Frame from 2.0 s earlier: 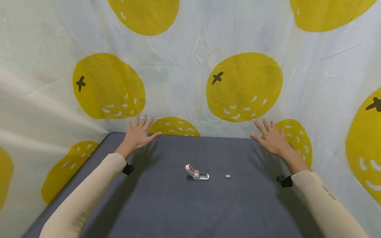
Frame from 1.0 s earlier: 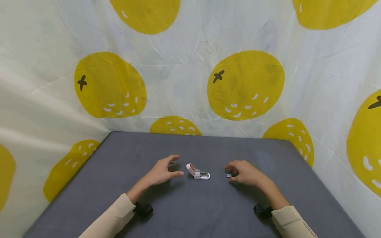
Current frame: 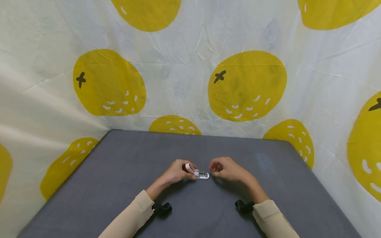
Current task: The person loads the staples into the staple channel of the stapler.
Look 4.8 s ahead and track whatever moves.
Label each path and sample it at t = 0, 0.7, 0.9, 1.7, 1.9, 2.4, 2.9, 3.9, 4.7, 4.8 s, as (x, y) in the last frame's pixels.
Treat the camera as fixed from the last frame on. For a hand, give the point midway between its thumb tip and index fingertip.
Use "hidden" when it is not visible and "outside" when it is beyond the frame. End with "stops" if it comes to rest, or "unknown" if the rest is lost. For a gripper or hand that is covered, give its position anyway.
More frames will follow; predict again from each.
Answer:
short silver strip of staples: (214, 175) (199, 171) (199, 171) (199, 173) (199, 173) (200, 172) stops
right hand: (215, 174) (203, 172) (203, 172) (203, 174) (202, 174) (203, 173) stops

